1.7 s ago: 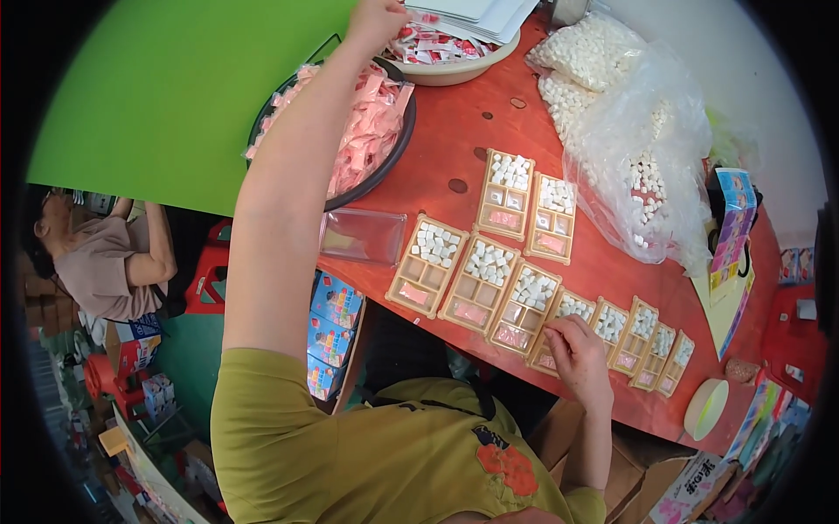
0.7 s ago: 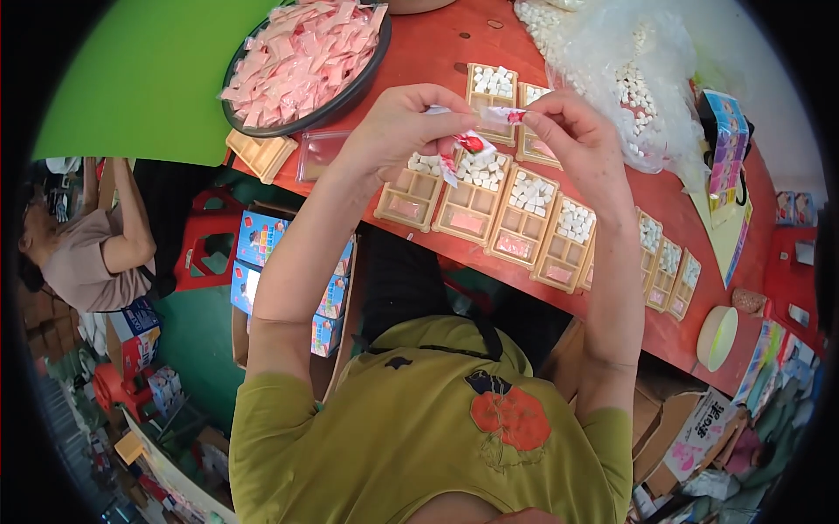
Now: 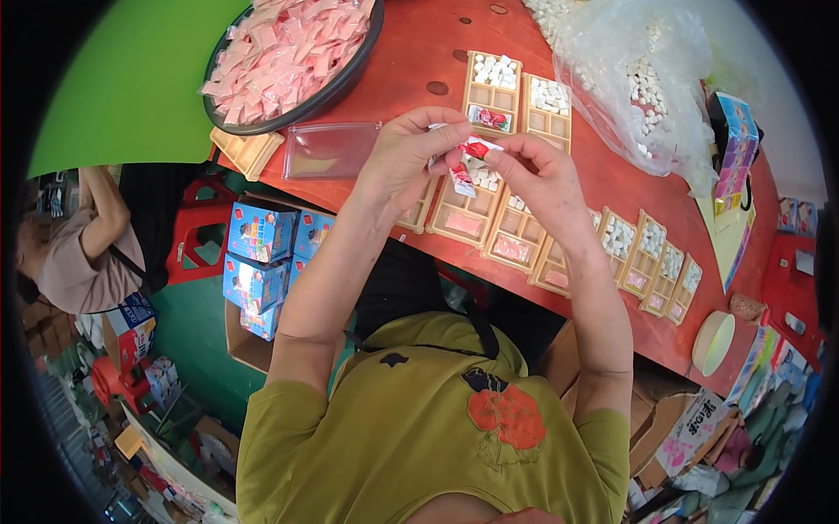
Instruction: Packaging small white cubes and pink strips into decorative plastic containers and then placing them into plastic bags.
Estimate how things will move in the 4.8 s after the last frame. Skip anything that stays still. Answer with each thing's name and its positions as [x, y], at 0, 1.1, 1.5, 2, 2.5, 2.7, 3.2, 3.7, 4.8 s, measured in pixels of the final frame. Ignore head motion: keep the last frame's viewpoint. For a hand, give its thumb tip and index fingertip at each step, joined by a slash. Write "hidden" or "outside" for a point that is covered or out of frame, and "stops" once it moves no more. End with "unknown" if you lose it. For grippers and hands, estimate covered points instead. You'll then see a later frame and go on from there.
strawberry sachet: [480, 148] [497, 144] [491, 141] [501, 144] [546, 143] stops
strawberry sachet: hidden hidden hidden hidden [487, 200] [486, 198] [456, 199] [396, 202] [391, 204]
strawberry sachet: hidden hidden hidden hidden hidden hidden hidden [368, 248] [471, 219]
strawberry sachet: [461, 179] [458, 218] [437, 226] [473, 244] [475, 248] [476, 246] [446, 257] [392, 296] [436, 302]
left hand: [463, 126]/[463, 120] [462, 166]/[459, 142] [441, 171]/[437, 153] [491, 192]/[493, 165] [483, 190]/[482, 170] [480, 189]/[477, 171] [461, 205]/[449, 186] [384, 240]/[383, 231] [454, 242]/[457, 234]
right hand: [496, 155]/[491, 149] [525, 153]/[534, 145] [500, 149]/[505, 138] [523, 147]/[517, 129] [561, 134]/[557, 132] [560, 135]/[562, 130] [463, 184]/[466, 186] [390, 182]/[395, 176] [489, 211]/[491, 210]

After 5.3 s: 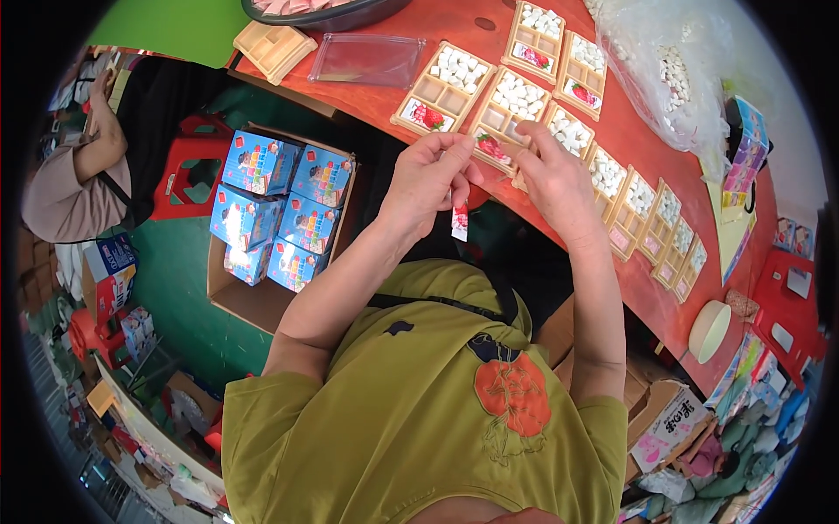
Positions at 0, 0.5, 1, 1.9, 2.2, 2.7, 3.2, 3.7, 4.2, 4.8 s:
strawberry sachet: hidden [480, 180] [513, 187] [561, 199] [554, 193] [544, 183] stops
strawberry sachet: [460, 220] [511, 205] [545, 193] hidden hidden hidden hidden [586, 220] stops
bunch of strawberry sachets: hidden hidden hidden hidden hidden hidden hidden hidden outside [631, 131]
left hand: [470, 140]/[470, 147] [488, 138]/[494, 139] [529, 179]/[530, 189] [560, 195]/[565, 184] [557, 213]/[568, 194] [540, 76]/[542, 53] outside outside outside [631, 128]/[627, 114]
right hand: [526, 165]/[513, 148] [525, 224]/[529, 213] [563, 212]/[565, 202] [567, 221]/[579, 201] [585, 228]/[593, 210] [584, 235]/[581, 214] [575, 233]/[576, 206] [616, 226]/[621, 204] [631, 198]/[632, 192] [650, 166]/[658, 146]

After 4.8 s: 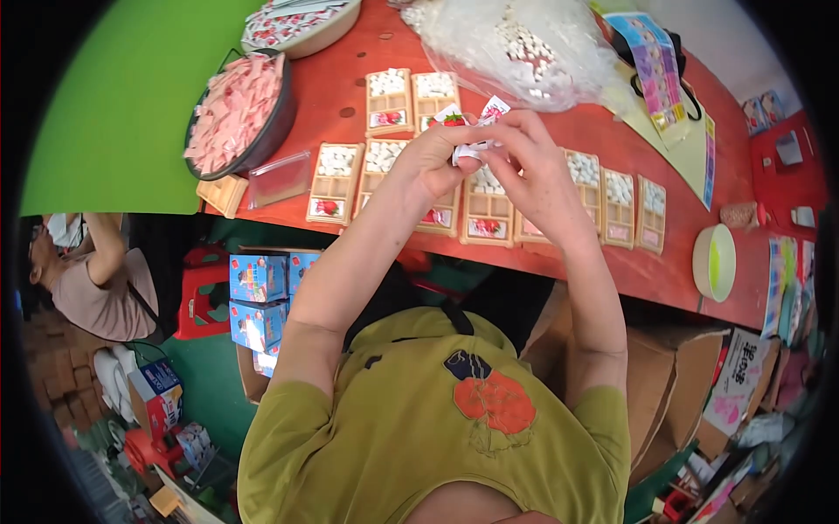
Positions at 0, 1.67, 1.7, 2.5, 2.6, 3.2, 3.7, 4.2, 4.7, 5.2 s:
strawberry sachet: hidden hidden hidden hidden [515, 215] [582, 215] stops
strawberry sachet: hidden hidden hidden hidden hidden hidden [562, 218] [631, 241] [619, 233] [619, 233]
strawberry sachet: hidden hidden hidden hidden hidden hidden hidden hidden [596, 233] [620, 245]
bunch of strawberry sachets: [472, 134] [424, 209] [423, 210] [498, 243] [515, 241] [534, 228] [547, 231] [558, 231] [574, 231] [585, 243]
left hand: [480, 129]/[475, 120] [435, 204]/[426, 192] [437, 207]/[428, 194] [516, 229]/[517, 213] [526, 232]/[528, 218] [542, 226]/[545, 211] [559, 230]/[565, 211] [566, 227]/[567, 216] [589, 225]/[589, 214] [601, 236]/[602, 226]
right hand: [495, 152]/[489, 131] [551, 233]/[556, 223] [551, 233]/[555, 223] [505, 217]/[500, 201] [532, 206]/[531, 197] [603, 213]/[606, 216] [576, 225]/[577, 215] [653, 236]/[650, 237] [615, 244]/[624, 229] [625, 249]/[624, 247]

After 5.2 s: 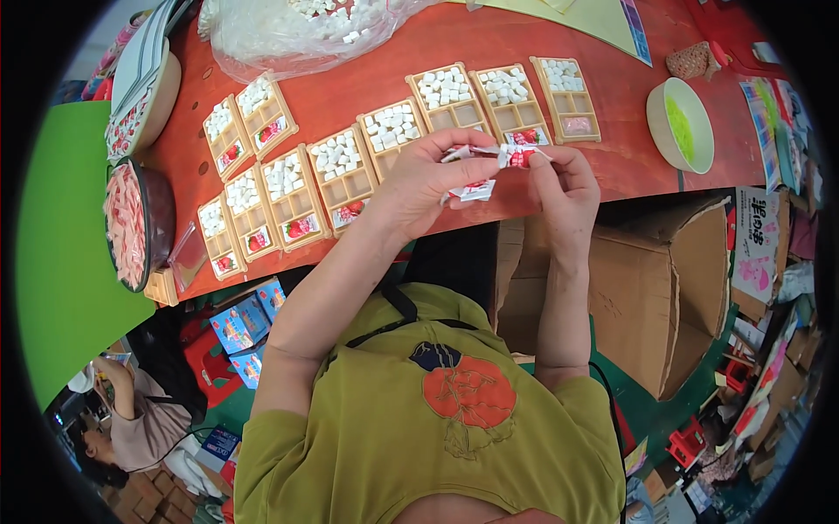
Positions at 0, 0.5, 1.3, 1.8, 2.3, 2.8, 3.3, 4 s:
strawberry sachet: [519, 157] [583, 134] [568, 125] [570, 126] stops
bunch of strawberry sachets: [469, 174] [465, 170] [444, 174] [291, 194] [133, 130] hidden hidden hidden
left hand: [486, 157]/[486, 142] [485, 156]/[484, 147] [464, 158]/[465, 147] [297, 173]/[298, 163] [127, 114]/[125, 113] [130, 108]/[135, 105] [193, 197]/[194, 186] [178, 289]/[190, 292]
right hand: [537, 156]/[535, 153] [600, 134]/[598, 129] [582, 117]/[592, 110] [571, 99]/[574, 87] [518, 123]/[517, 114] [544, 49]/[547, 44] [355, 124]/[351, 118] [211, 263]/[208, 260]

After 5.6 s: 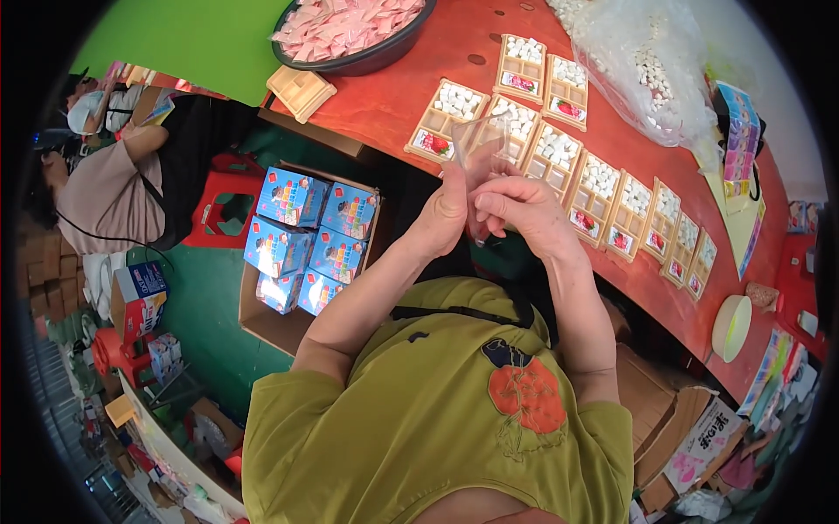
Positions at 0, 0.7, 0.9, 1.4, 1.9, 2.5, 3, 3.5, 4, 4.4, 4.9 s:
stack of clear plastic lids: [480, 164] [413, 148] [412, 153] [429, 161] [412, 161] [398, 122] [404, 125] [378, 177] [368, 176] [379, 180] [375, 175]
clear plastic lid: hidden hidden hidden hidden [464, 181] [460, 133] [439, 114] [427, 134] [422, 128] [434, 131] [433, 132]
beige compartment tray with white cubes: [446, 122] [446, 122] [446, 122] [446, 122] [446, 122] [446, 122] [446, 122] [446, 122] [446, 122] [430, 130] [429, 132]
left hand: [440, 158]/[499, 147] [441, 160]/[441, 136] [434, 164]/[459, 158] [442, 169]/[476, 173] [437, 169]/[453, 166] [426, 140]/[411, 108] [433, 143]/[422, 119] [412, 174]/[395, 161] [393, 171]/[379, 158] [409, 180]/[397, 162] [393, 171]/[391, 162]
right hand: [480, 198]/[473, 201] [464, 169]/[456, 172] [454, 186]/[447, 191] [449, 203]/[447, 207] [464, 182]/[458, 197] [478, 127]/[473, 141] [453, 105]/[470, 71] [446, 116]/[457, 87] [448, 110]/[441, 82] [456, 116]/[436, 88] [454, 120]/[432, 87]

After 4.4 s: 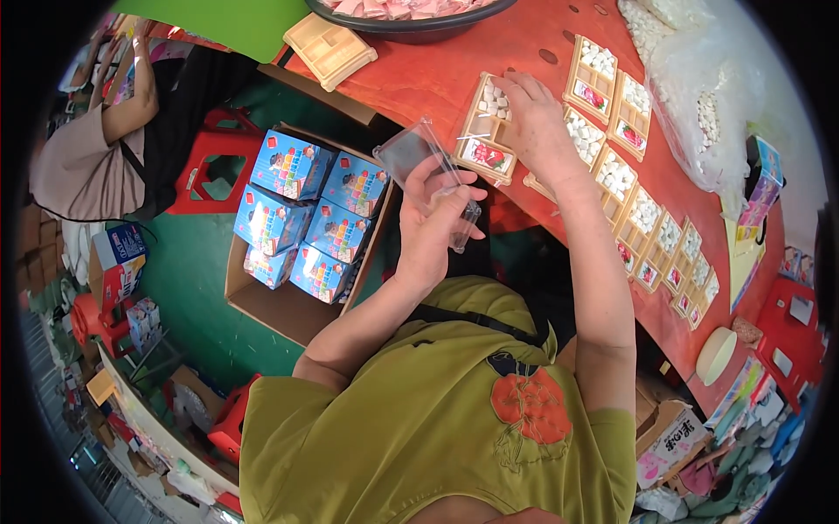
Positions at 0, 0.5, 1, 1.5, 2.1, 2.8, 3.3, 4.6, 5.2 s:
strawberry sachet: [488, 156] [488, 156] [488, 156] hidden hidden [437, 120] stops
stack of clear plastic lids: [426, 179] [419, 170] [409, 169] [411, 170] [414, 172] [398, 157] [463, 150] [577, 31] [580, 41]
clear plastic lid: [490, 128] [489, 129] [487, 128] [480, 138] [480, 131] [447, 103] [463, 91] stops
beige compartment tray with white cubes: [492, 130] [490, 131] [489, 130] [481, 141] [482, 132] [447, 105] [463, 92] stops
left hand: [465, 188]/[443, 157] [446, 173]/[435, 154] [438, 165]/[417, 150] [439, 166]/[425, 149] [451, 174]/[436, 153] [430, 155]/[417, 140] [409, 136]/[478, 122] [607, 53]/[567, 40] [601, 69]/[571, 52]
right hand: [514, 114]/[498, 78] [510, 118]/[495, 76] [510, 122]/[483, 91] [465, 129]/[466, 105] [456, 136]/[488, 90] [432, 91]/[456, 58] [492, 151]/[484, 146] [620, 86]/[616, 77] [606, 81]/[601, 79]

